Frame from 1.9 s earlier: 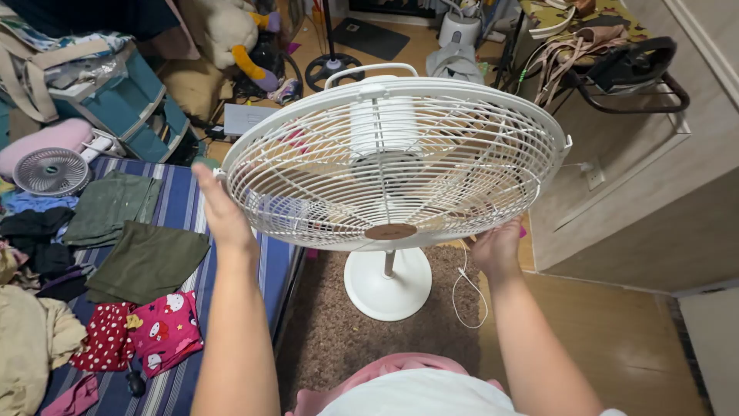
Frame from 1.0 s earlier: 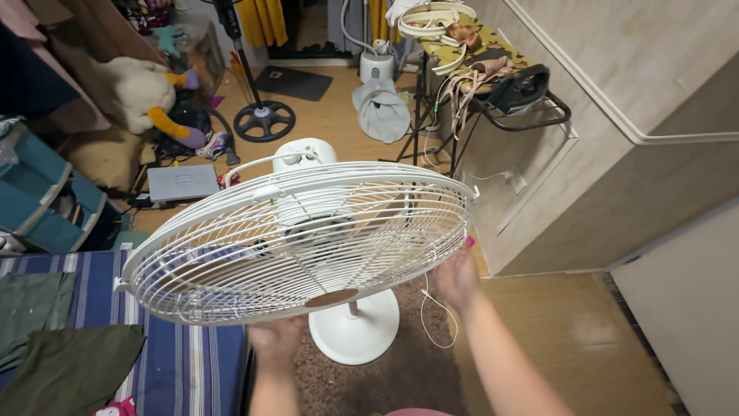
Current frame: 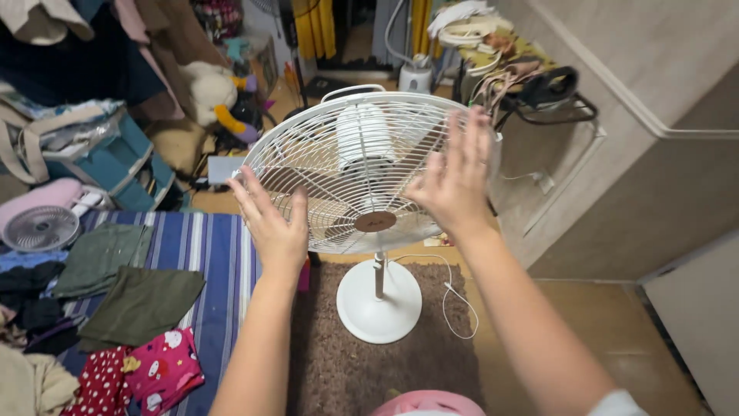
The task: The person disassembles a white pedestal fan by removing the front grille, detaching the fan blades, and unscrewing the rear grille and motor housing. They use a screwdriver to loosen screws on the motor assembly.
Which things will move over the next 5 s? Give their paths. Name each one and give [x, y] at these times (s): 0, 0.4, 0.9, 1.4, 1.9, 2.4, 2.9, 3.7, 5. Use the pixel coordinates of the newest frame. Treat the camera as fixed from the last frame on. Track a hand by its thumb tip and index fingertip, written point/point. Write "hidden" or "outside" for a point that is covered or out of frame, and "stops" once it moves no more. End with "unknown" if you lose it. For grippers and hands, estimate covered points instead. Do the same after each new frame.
white pedestal fan: [369, 185] [361, 175] [375, 166] [377, 185] [374, 185] [362, 183] stops
left hand: [302, 190]/[243, 168] [333, 202]/[317, 139] [304, 202]/[289, 137] [300, 191]/[269, 137] [297, 240]/[258, 202] [329, 291]/[324, 286] [429, 333]/[415, 335] [462, 259]/[454, 265] [423, 39]/[422, 38]
right hand: [428, 169]/[443, 161] [369, 161]/[358, 115] [457, 177]/[466, 124] [440, 172]/[454, 113] [458, 225]/[474, 179] [495, 322]/[493, 302] outside [583, 274]/[577, 256] [438, 22]/[430, 22]

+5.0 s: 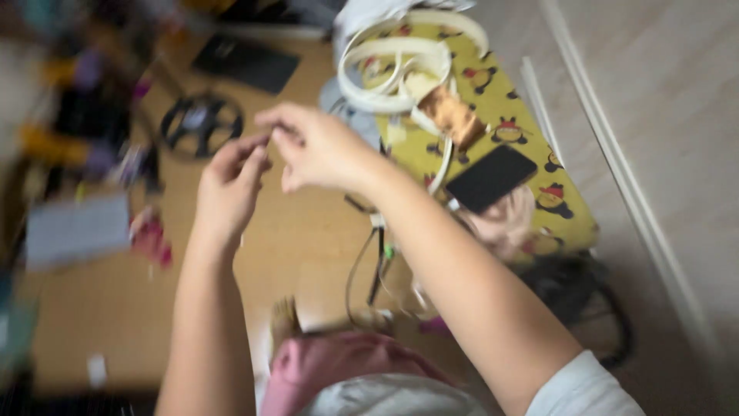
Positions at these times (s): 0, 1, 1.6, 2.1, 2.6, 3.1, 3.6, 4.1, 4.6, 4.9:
white power plug with cord: [403, 390] [403, 390] [403, 390] [403, 390] [403, 390] [403, 390] [403, 390] [403, 390] [403, 390] [371, 340]
left hand: [262, 156]/[266, 141] [314, 78]/[325, 78] [368, 98]/[370, 98] unknown
right hand: [276, 136]/[261, 125] [342, 99]/[347, 75] [401, 158]/[411, 140] [391, 157]/[398, 137] [425, 164]/[427, 135] [480, 109]/[466, 86] [473, 149]/[456, 134] [454, 271]/[446, 247] [431, 313]/[427, 295] [425, 297]/[421, 287]

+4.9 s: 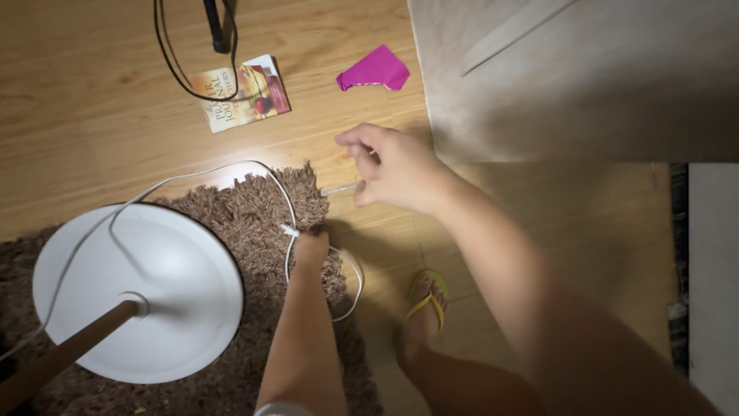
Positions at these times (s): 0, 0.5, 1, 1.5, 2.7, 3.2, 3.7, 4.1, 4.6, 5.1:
white power plug with cord: [290, 231] [587, 4] outside outside hidden hidden outside stops
left hand: [324, 227]/[315, 223] [441, 65]/[428, 45] outside outside unknown
right hand: [357, 171]/[343, 142] [487, 142]/[495, 51] [671, 149]/[674, 6] [726, 81]/outside unknown

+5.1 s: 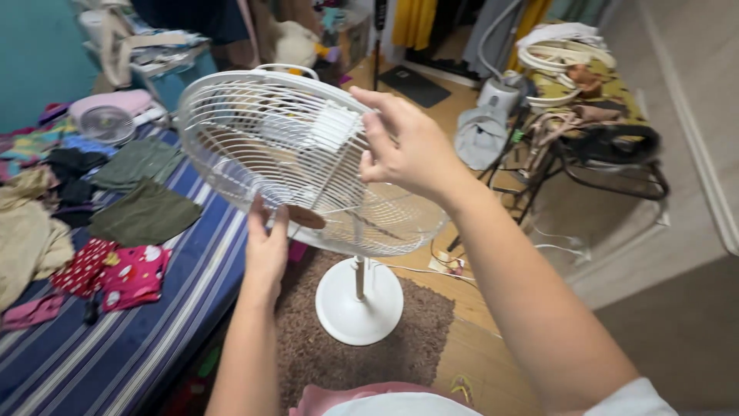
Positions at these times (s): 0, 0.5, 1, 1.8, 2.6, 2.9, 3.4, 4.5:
white pedestal fan: [314, 173] [301, 167] [299, 171] [388, 253] stops
left hand: [284, 208]/[259, 197] [293, 201]/[247, 194] [291, 203]/[246, 197] [348, 262]/[343, 255] [498, 229]/[494, 228] [548, 248]/[545, 247] [558, 245]/[554, 246] [547, 253]/[543, 248]
right hand: [362, 126]/[353, 92] [359, 129]/[343, 84] [357, 126]/[341, 90] [477, 153]/[460, 144] [584, 197]/[572, 194] [584, 245]/[578, 238] [588, 274]/[587, 259] [588, 267]/[586, 257]

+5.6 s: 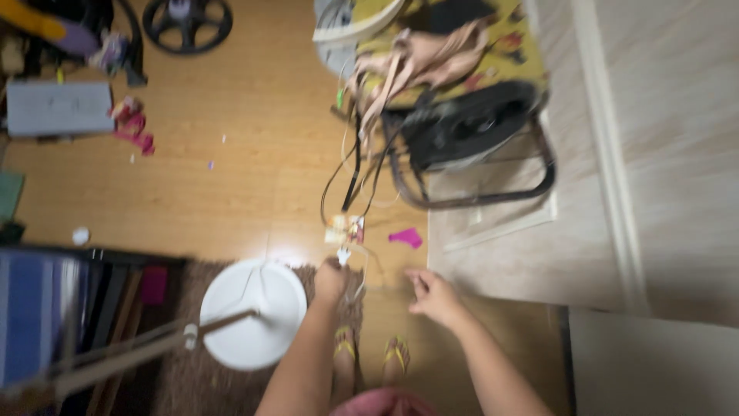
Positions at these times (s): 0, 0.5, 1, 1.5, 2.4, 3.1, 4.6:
white pedestal fan: [185, 337] [185, 337] [185, 337] [185, 337] hidden hidden outside
white power plug with cord: [343, 255] [392, 323] stops
left hand: [346, 264]/[339, 259] [332, 295]/[325, 288] [309, 339]/[306, 330] outside unknown
right hand: [414, 304]/[411, 273] [390, 317]/[384, 288] [318, 319]/[306, 291] outside unknown

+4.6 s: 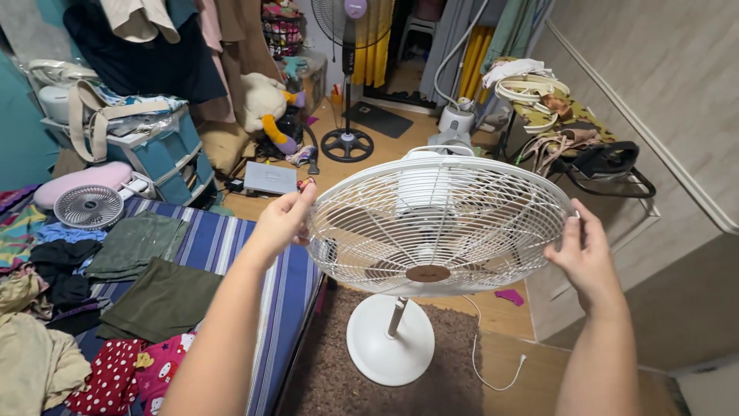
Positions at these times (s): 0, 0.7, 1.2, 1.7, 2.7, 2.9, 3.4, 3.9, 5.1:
white pedestal fan: [436, 233] [436, 235] [432, 231] [421, 231] [412, 234] [409, 235] stops
left hand: [313, 190]/[311, 217] [317, 189]/[311, 212] [314, 186]/[297, 205] [306, 186]/[318, 193] [282, 207]/[296, 199] [288, 232]/[300, 226] [316, 258]/[337, 259] [326, 259]/[351, 253] [307, 259]/[318, 256]
right hand: [565, 224]/[571, 204] [524, 269]/[596, 206] [519, 265]/[585, 205] [517, 268]/[582, 203] [565, 223]/[555, 220] [565, 225]/[556, 231] [569, 219]/[560, 230] [575, 224]/[562, 230] [507, 283]/[501, 271]

